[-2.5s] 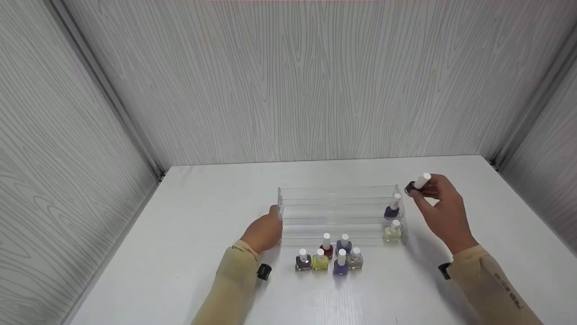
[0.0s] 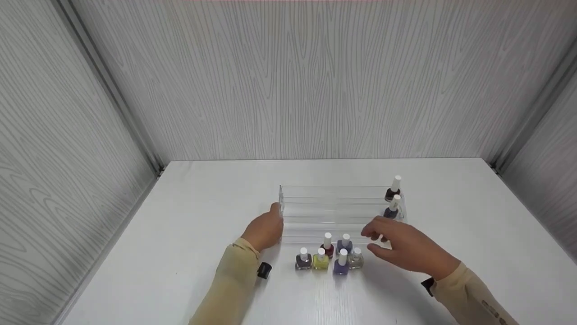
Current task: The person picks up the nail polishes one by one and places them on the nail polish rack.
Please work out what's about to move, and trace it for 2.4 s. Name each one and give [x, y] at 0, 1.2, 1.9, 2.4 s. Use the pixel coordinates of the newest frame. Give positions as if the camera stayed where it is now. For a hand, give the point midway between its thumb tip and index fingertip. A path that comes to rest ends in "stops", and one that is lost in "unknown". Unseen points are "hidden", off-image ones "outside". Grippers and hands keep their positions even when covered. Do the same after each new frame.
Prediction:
silver-grey nail polish bottle: [356, 259] [366, 262] stops
right hand: [362, 239] [363, 259] stops

